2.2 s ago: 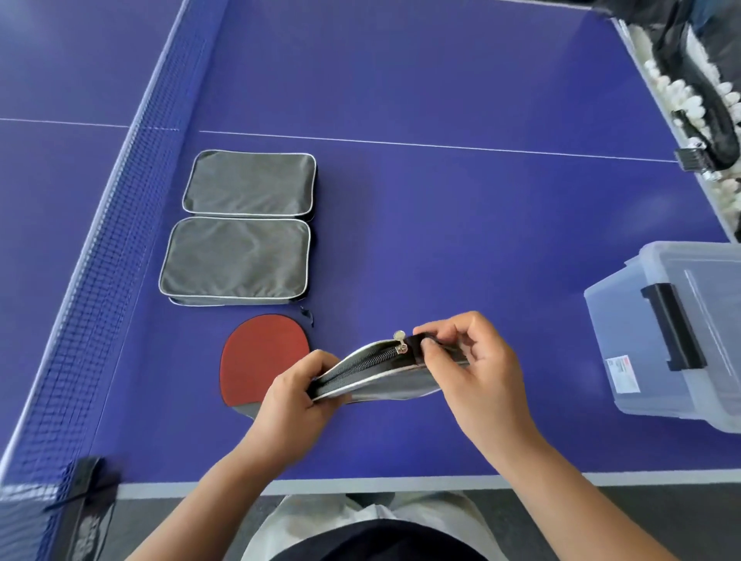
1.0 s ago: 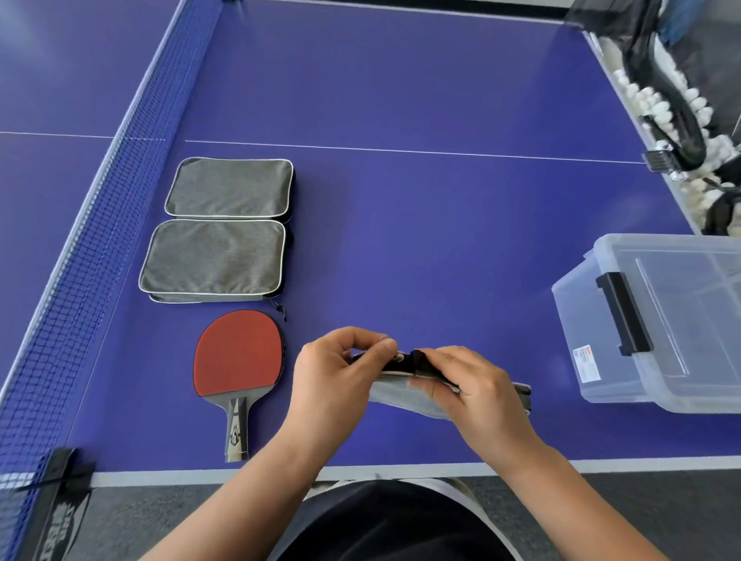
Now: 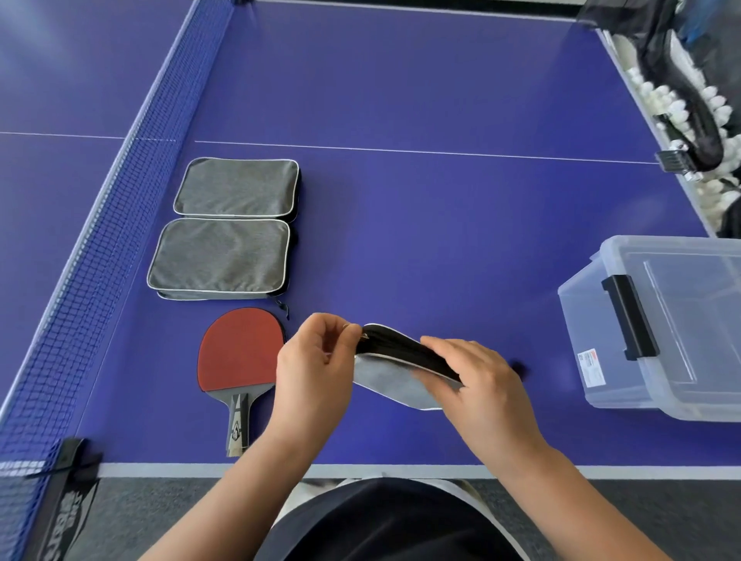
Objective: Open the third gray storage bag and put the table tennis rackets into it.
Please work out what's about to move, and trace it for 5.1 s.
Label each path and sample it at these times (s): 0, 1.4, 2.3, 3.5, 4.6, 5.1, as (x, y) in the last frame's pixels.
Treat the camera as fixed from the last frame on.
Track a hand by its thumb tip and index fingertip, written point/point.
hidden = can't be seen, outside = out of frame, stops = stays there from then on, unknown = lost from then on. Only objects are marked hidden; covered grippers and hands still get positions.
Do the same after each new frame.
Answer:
gray zippered storage bag: (411, 370) (390, 391) (386, 377) (362, 415) (376, 393) (378, 392)
left hand: (353, 324)/(355, 337) (349, 324)/(348, 333) (331, 320)/(330, 326) (351, 361)/(344, 325) (303, 380)/(303, 337) (360, 411)/(348, 367)
right hand: (417, 369)/(425, 339) (371, 372)/(378, 362) (404, 388)/(405, 380) (362, 391)/(374, 352) (453, 384)/(463, 352) (408, 405)/(422, 369)

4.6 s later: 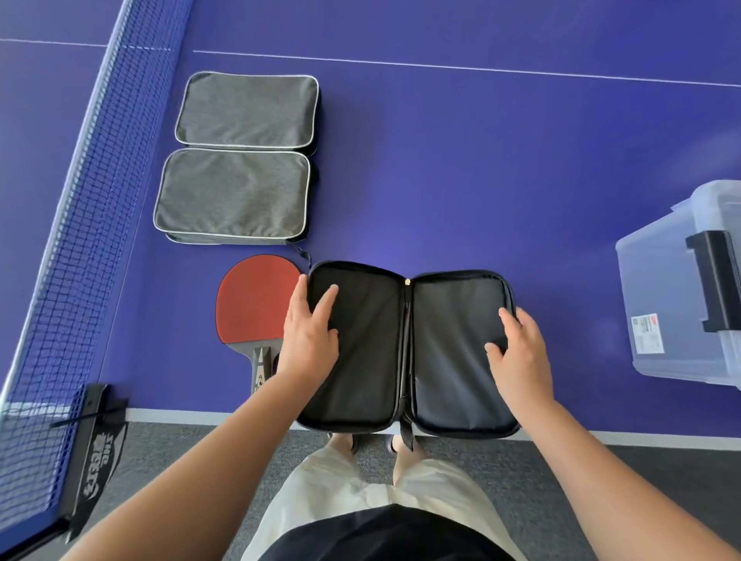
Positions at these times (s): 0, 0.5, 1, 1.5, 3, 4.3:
gray zippered storage bag: (406, 352) (407, 350) (426, 341) stops
stacked red table tennis rackets: (256, 318) (256, 318) (256, 318) (256, 318) (440, 324) (491, 322)
left hand: (328, 336)/(329, 290) (388, 369)/(377, 323) (409, 359)/(398, 313) (302, 359)/(242, 351) (438, 386)/(423, 387) (501, 371)/(467, 367)
right hand: (491, 346)/(505, 312) (439, 364)/(456, 328) (460, 355)/(476, 319) (424, 359)/(444, 315) (485, 344)/(506, 316) (514, 324)/(535, 308)

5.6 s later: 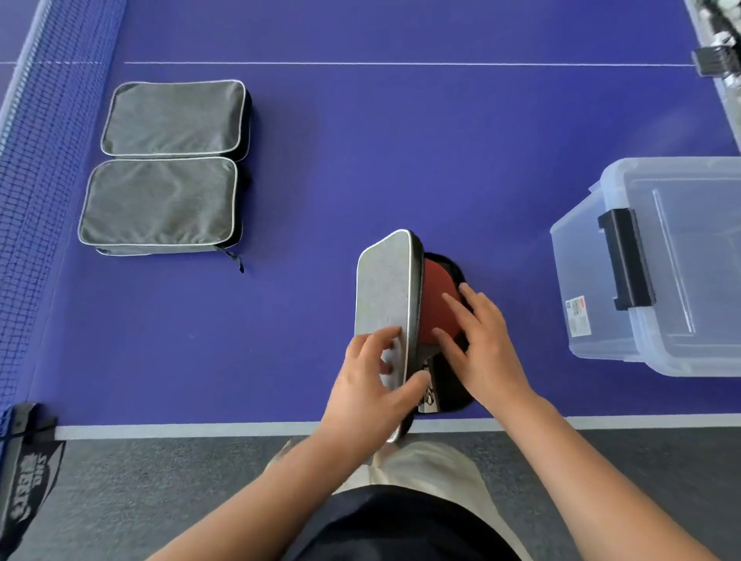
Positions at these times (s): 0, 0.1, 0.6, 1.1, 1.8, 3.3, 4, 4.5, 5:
gray zippered storage bag: (399, 330) (410, 327) (415, 333) (416, 335) (394, 367) (353, 361) (315, 338) (314, 331) (329, 325)
left hand: (423, 372)/(403, 329) (449, 370)/(426, 330) (446, 356)/(427, 320) (428, 368)/(369, 327) (292, 326)/(324, 349) (249, 346)/(249, 343) (273, 327)/(274, 328) (272, 341)/(279, 308) (302, 337)/(297, 303)
right hand: (437, 331)/(446, 295) (454, 330)/(464, 293) (452, 323)/(475, 293) (438, 317)/(459, 283) (403, 370)/(409, 317) (359, 376)/(344, 323) (292, 354)/(276, 317) (284, 318)/(289, 317) (398, 307)/(391, 311)

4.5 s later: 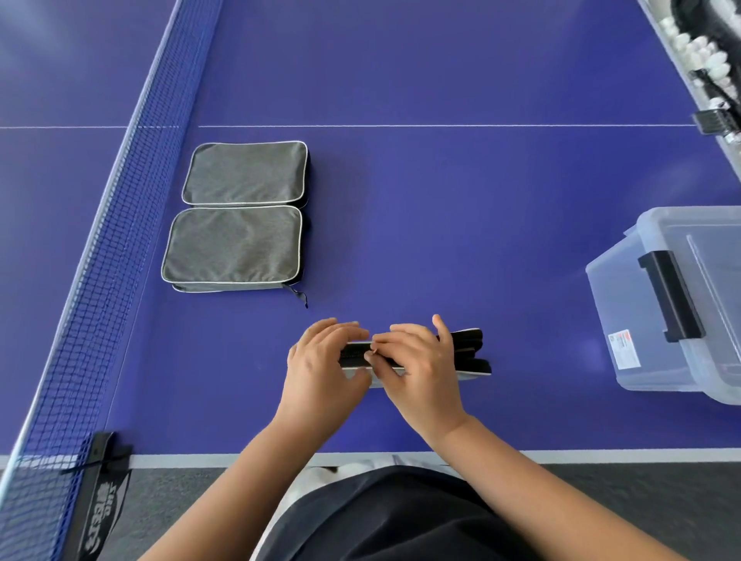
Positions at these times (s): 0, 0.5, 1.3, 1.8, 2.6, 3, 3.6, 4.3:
gray zippered storage bag: (391, 361) (408, 354) (416, 356) (334, 371) (253, 386) (250, 363) (285, 368) (298, 366)
left hand: (361, 368)/(367, 339) (383, 366)/(377, 335) (385, 368)/(375, 345) (350, 366)/(340, 338) (318, 381)/(292, 326) (245, 403)/(242, 393) (289, 361)/(252, 338) (299, 373)/(254, 345)
right hand: (373, 347)/(374, 347) (471, 338)/(468, 342) (469, 318)/(464, 323) (437, 327)/(433, 335) (323, 375)/(324, 329) (313, 342)/(318, 315) (364, 359)/(382, 367) (362, 370)/(403, 351)

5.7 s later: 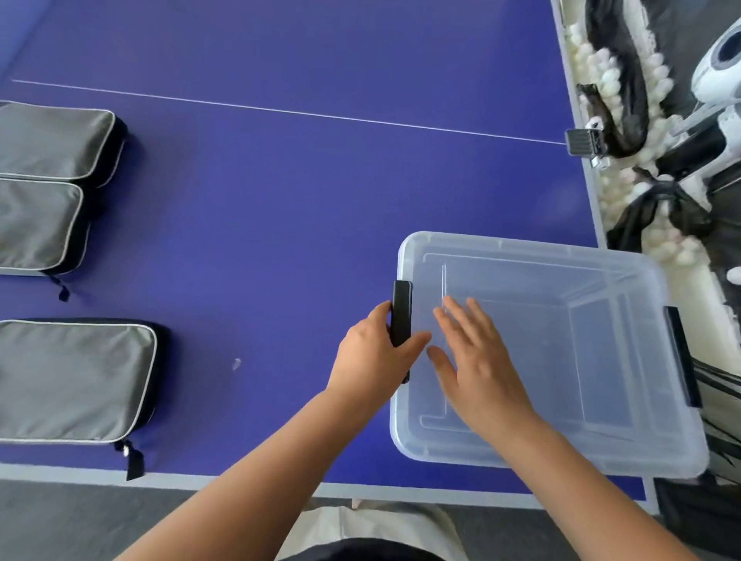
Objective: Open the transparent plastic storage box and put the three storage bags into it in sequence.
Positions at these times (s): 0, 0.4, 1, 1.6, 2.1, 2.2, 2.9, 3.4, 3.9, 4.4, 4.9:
transparent plastic box lid: (544, 350) (544, 350) (544, 350) (544, 350) (544, 350) (544, 350) (544, 350) (548, 353) (552, 352) (480, 349) (302, 288)
left hand: (426, 330)/(408, 313) (417, 316)/(403, 327) (427, 323)/(406, 286) (666, 358)/(640, 321) (675, 358)/(640, 326) (676, 357)/(641, 324) (567, 351)/(502, 309) (509, 352)/(417, 307) (513, 353)/(413, 307) (432, 353)/(326, 309) (240, 287)/(156, 238)
right hand: (435, 345)/(440, 312) (427, 346)/(428, 312) (438, 344)/(445, 311) (668, 357)/(685, 329) (677, 344)/(670, 328) (684, 347)/(662, 344) (653, 363)/(661, 340) (642, 369)/(658, 342) (649, 366)/(672, 334) (582, 355)/(608, 317) (405, 310)/(445, 282)

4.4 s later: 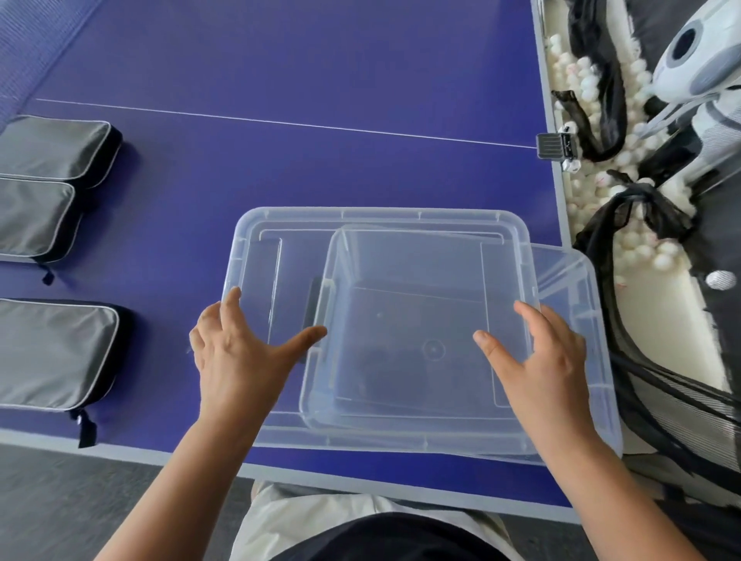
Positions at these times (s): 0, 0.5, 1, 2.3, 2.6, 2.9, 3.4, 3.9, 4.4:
gray zippered storage bag: (49, 353) (49, 353) (49, 353) (49, 353) (49, 353) (49, 353) (53, 358) (60, 353) (194, 326)
transparent plastic box lid: (377, 327) (218, 266) (152, 234) (204, 205) stops
left hand: (323, 327)/(234, 285) (160, 262)/(97, 220) (98, 229)/(50, 198) (162, 214)/(129, 187) (117, 243)/(88, 210) (36, 305)/outside (1, 343)/outside outside (111, 322)/(54, 297)
right hand: (481, 338)/(516, 303) (308, 288)/(353, 264) (223, 249)/(263, 233) (249, 221)/(279, 210) (172, 245)/(201, 228) (69, 326)/(124, 296) (42, 357)/(123, 324) (55, 346)/(144, 310) (215, 318)/(300, 272)

